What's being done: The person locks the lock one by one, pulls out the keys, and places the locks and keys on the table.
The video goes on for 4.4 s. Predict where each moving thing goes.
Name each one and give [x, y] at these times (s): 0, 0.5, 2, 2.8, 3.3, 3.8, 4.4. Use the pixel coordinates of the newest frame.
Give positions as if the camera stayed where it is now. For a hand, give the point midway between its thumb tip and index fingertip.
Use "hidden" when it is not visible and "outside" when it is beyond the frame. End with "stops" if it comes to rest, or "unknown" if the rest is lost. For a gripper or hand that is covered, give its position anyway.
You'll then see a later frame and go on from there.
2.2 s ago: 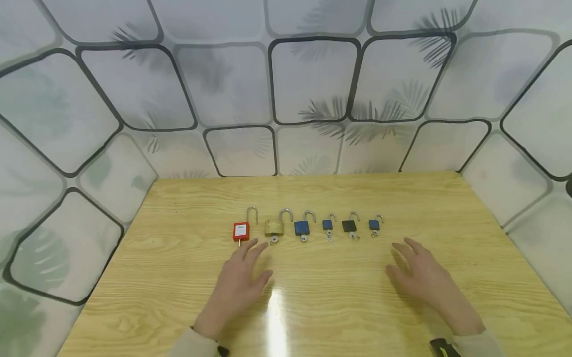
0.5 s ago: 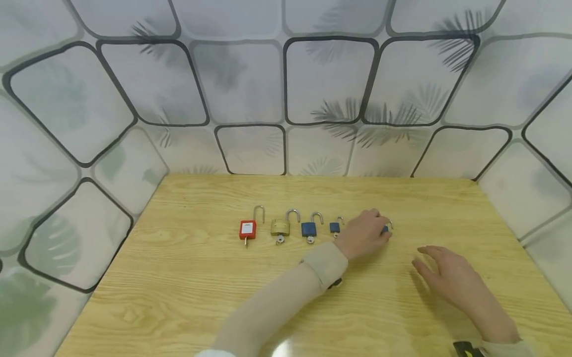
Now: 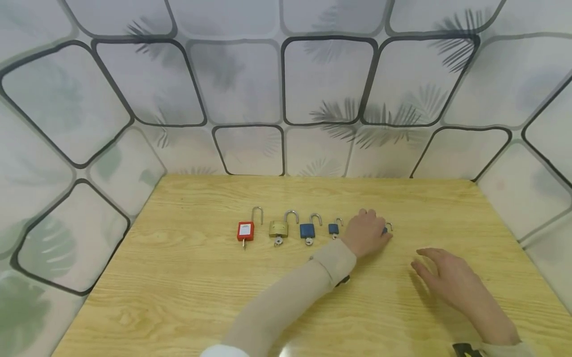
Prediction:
small blue padlock: [385, 230] [384, 231] [359, 230] [359, 237] [358, 239] [352, 236] [349, 238]
left hand: [382, 236] [381, 237] [363, 238] [363, 246] [363, 247] [355, 243] [351, 243]

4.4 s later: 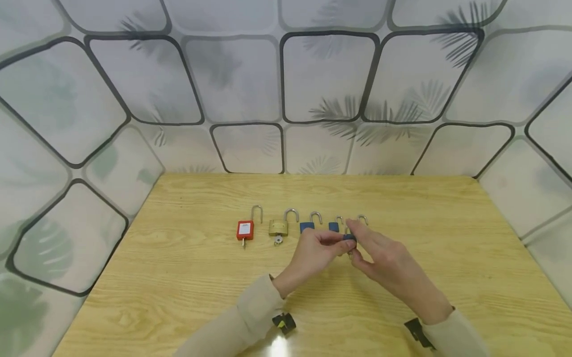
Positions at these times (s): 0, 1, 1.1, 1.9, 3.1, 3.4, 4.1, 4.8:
small blue padlock: [349, 238] [348, 239] [348, 240] [342, 235] [344, 241] [345, 240] [317, 217] [322, 225]
small silver key: [349, 253] hidden hidden [347, 249] [348, 253] [348, 252] [368, 255] [383, 248]
left hand: [352, 243] [354, 245] [354, 245] [347, 239] [346, 241] [346, 240] [318, 217] [321, 223]
right hand: [352, 237] [350, 242] [350, 242] [349, 247] [348, 252] [347, 251] [369, 254] [387, 255]

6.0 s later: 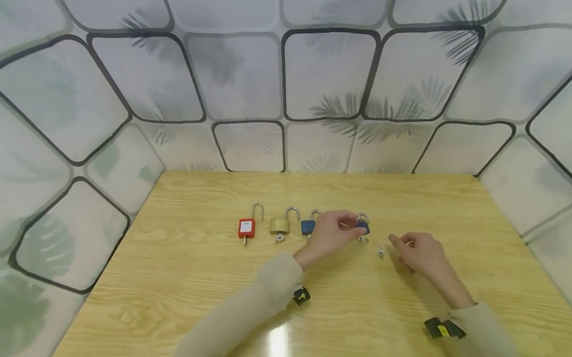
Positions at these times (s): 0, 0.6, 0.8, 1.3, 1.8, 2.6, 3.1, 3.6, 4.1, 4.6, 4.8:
small blue padlock: [363, 227] [376, 229] [378, 230] [378, 234] [377, 235] [377, 235] [377, 235] [377, 235] [377, 235] [377, 235] hidden
black padlock: hidden hidden hidden hidden hidden [356, 228] [355, 224] [351, 224] [345, 220] [345, 219] [343, 224]
silver key with ring: [363, 239] [363, 239] [363, 239] [363, 239] [363, 239] [360, 238] [352, 237] [345, 236] [337, 235] [346, 232] [344, 238]
left hand: [363, 226] [378, 229] [378, 230] [374, 235] [363, 231] [355, 231] [352, 228] [348, 230] [346, 222] [345, 221] [343, 226]
right hand: [391, 243] [398, 238] [398, 237] [398, 238] [401, 240] [394, 239] [393, 239] [393, 239] [393, 233] [374, 216] [360, 221]

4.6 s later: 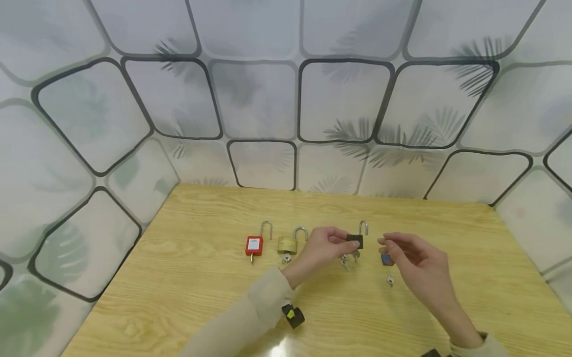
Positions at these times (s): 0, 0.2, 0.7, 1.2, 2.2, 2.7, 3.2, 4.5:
black padlock: [355, 241] [352, 246] [345, 250] [353, 257] [356, 259] [355, 258] [354, 260] [353, 263]
silver key with ring: [356, 256] [353, 262] [345, 266] [352, 271] [354, 273] stops
left hand: [354, 242] [352, 248] [345, 252] [351, 258] stops
right hand: [384, 240] [370, 244] [361, 246] [359, 242] [359, 241] [360, 241] [357, 252] [356, 260]

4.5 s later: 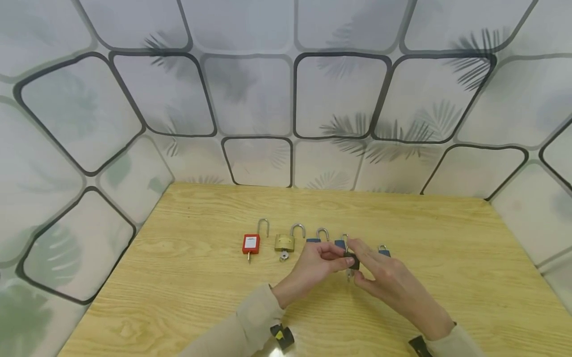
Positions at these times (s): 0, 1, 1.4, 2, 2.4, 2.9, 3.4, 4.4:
black padlock: [351, 261] [348, 250] [348, 251] [349, 253] [349, 253] [342, 243] [341, 244] [343, 249]
silver key with ring: [350, 274] [353, 265] [352, 267] [349, 268] [350, 269] [349, 274] [362, 274] [362, 282]
left hand: [351, 259] [348, 251] [349, 250] [350, 252] [351, 253] [344, 241] [341, 243] [345, 250]
right hand: [354, 258] [360, 259] [350, 262] [349, 266] [349, 269] [349, 273] [364, 278] [368, 285]

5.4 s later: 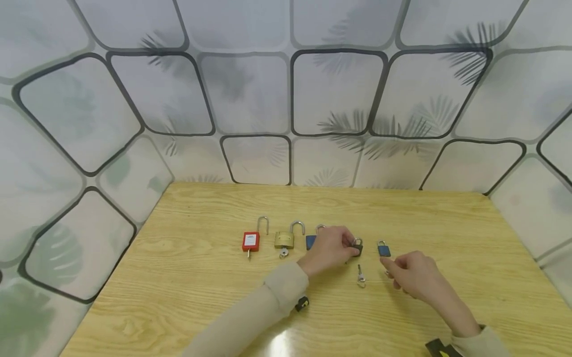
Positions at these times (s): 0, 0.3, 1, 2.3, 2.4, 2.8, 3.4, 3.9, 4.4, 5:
small blue padlock with key: hidden hidden hidden [339, 237] [339, 235] [342, 227] [348, 235] [350, 244] [354, 248] [353, 250]
left hand: [357, 249] [357, 249] [355, 248] [338, 246] [340, 244] [345, 233] [352, 242] [353, 250] [355, 255] [356, 256]
right hand: [384, 270] [387, 269] [386, 270] [387, 273] [387, 272] [377, 254] [369, 234] [361, 234] [359, 233] [356, 236]

